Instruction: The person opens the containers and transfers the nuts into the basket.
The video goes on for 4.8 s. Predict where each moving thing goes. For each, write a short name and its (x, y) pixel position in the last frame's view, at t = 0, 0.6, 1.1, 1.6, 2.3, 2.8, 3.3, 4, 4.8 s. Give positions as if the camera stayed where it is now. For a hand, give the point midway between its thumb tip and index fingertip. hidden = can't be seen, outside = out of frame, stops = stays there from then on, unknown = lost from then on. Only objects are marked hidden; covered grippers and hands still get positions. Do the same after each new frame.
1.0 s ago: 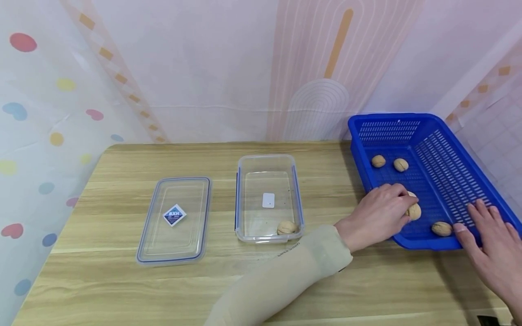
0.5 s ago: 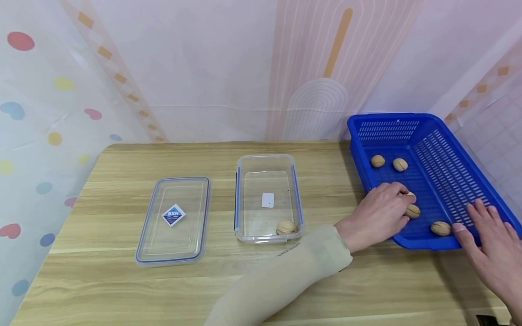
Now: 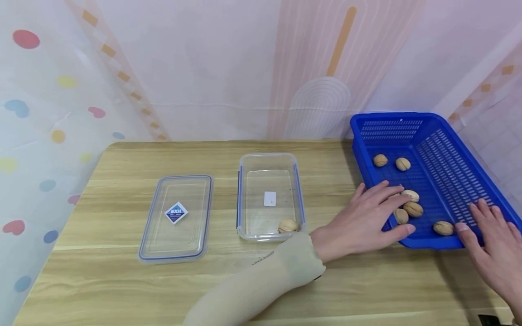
pale walnut: (288, 226) (288, 226) (288, 226) (288, 226) (288, 226) (288, 226) (288, 225) (287, 224) (285, 213)
left hand: (398, 211) (355, 207) (328, 206) (299, 203) (283, 202) (281, 208) (278, 223) (277, 223) (274, 212)

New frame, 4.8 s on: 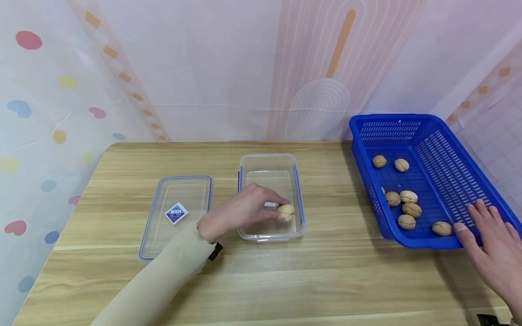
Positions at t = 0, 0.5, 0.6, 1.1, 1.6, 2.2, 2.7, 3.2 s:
pale walnut: (285, 213) (296, 207) (301, 208) (336, 214) (384, 211) (414, 215) (409, 212) hidden
left hand: (274, 212) (284, 208) (288, 208) (323, 214) (371, 210) (400, 213) (395, 211) (399, 208)

